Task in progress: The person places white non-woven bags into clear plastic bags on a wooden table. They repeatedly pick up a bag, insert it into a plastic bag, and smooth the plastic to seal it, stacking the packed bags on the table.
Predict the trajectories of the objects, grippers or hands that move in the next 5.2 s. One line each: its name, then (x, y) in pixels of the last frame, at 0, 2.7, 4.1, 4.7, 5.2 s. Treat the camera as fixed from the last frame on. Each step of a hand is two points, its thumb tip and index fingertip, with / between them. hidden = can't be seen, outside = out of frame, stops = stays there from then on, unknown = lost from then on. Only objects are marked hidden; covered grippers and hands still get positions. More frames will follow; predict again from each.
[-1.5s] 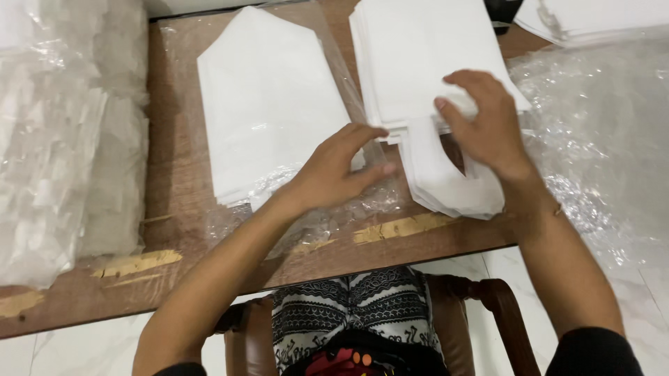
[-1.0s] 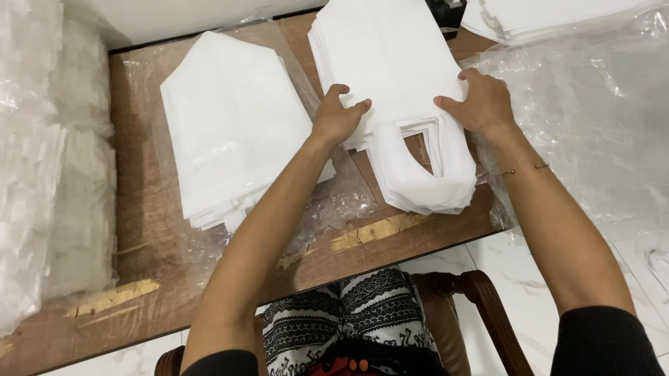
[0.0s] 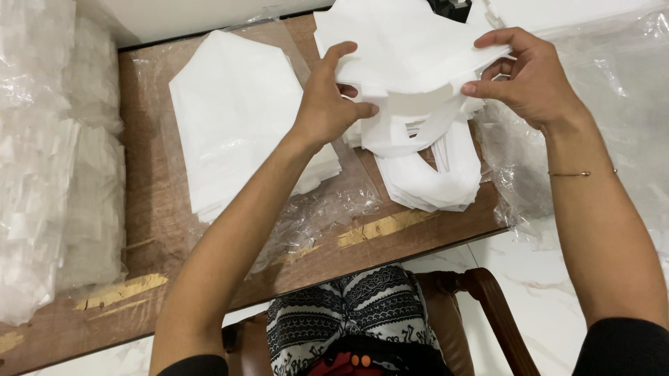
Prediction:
white non-woven bag bundle: (408, 52) (350, 286) (249, 114) (241, 118) (241, 118)
clear plastic bag holding white bags: (249, 138) (259, 127) (252, 141) (249, 144) (255, 139)
left hand: (376, 110)/(357, 52) (241, 172)/(259, 170) (267, 229)/(268, 213) (249, 219)/(250, 208) (270, 252)/(262, 243)
right hand: (465, 92)/(478, 48) (401, 354)/(414, 324) (244, 139)/(245, 144) (269, 242)/(274, 237) (289, 233)/(259, 206)

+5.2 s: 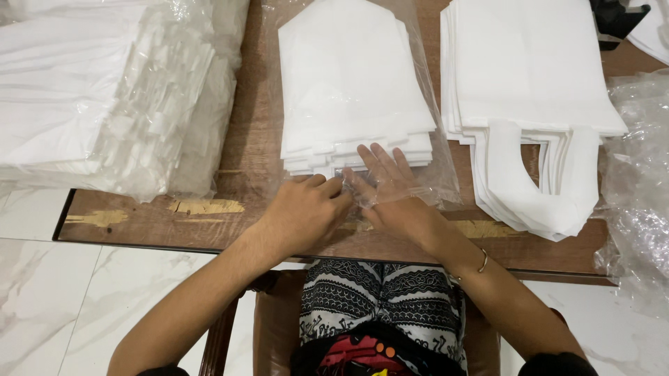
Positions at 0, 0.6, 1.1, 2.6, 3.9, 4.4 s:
white non-woven bag bundle: (531, 84) (531, 84) (531, 84) (531, 84) (534, 77) (543, 70)
left hand: (348, 214)/(342, 203) (351, 217)/(344, 207) (353, 202)/(348, 197) (361, 225)/(365, 199) (494, 121)/(487, 95) (501, 150)/(518, 101)
right hand: (362, 204)/(343, 170) (366, 165)/(365, 144) (349, 210)/(356, 187) (400, 238)/(387, 217) (606, 113)/(630, 92) (651, 83)/outside

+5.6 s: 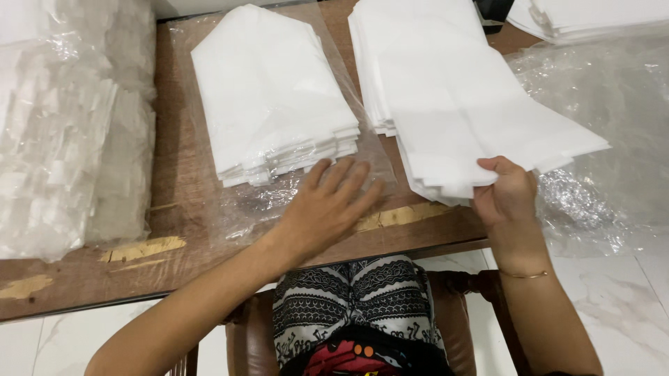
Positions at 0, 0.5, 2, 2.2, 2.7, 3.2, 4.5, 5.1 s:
white non-woven bag bundle: (476, 120) (419, 112) hidden (367, 234) (293, 140) (271, 88) (271, 87) (275, 83)
clear plastic bag holding white bags: (280, 113) (264, 130) (276, 105) (281, 111) (274, 111) (277, 109) (282, 112) (283, 109)
left hand: (352, 223)/(380, 181) (288, 164)/(295, 163) (294, 168)/(298, 161) (306, 171)/(311, 162) (300, 181)/(302, 166) (287, 193)/(298, 172) (279, 199)/(285, 189) (304, 189)/(309, 184)
right hand: (480, 171)/(495, 149) (456, 187)/(449, 186) unknown

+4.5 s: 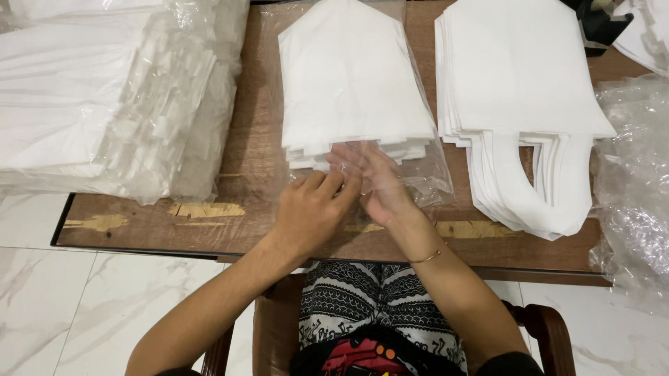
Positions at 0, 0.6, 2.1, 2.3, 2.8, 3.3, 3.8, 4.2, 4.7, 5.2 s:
left hand: (345, 188)/(352, 179) (373, 182)/(379, 178) (257, 53)/(263, 56) (279, 46)/(279, 48) (285, 48)/(289, 48) (289, 53)/(291, 51) stops
right hand: (365, 144)/(353, 147) (387, 137)/(379, 149) (429, 26)/(422, 38) (413, 29)/(404, 36) (414, 38)/(412, 41) (413, 45)/(411, 43) stops

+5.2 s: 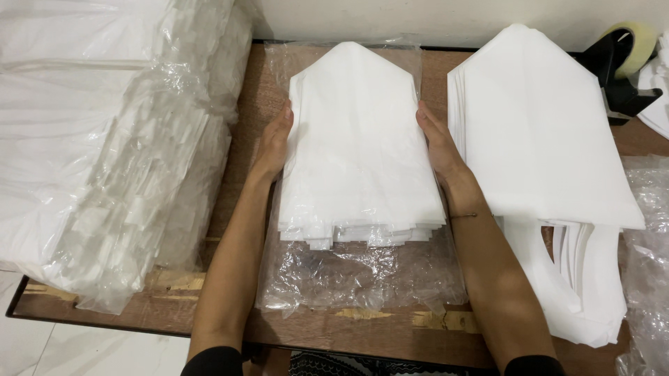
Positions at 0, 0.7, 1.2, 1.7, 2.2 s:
left hand: (289, 110)/(292, 101) (283, 106)/(277, 99) stops
right hand: (422, 111)/(419, 102) (419, 105)/(431, 95) (426, 105)/(437, 99) (422, 110)/(437, 100) (422, 113)/(433, 104)

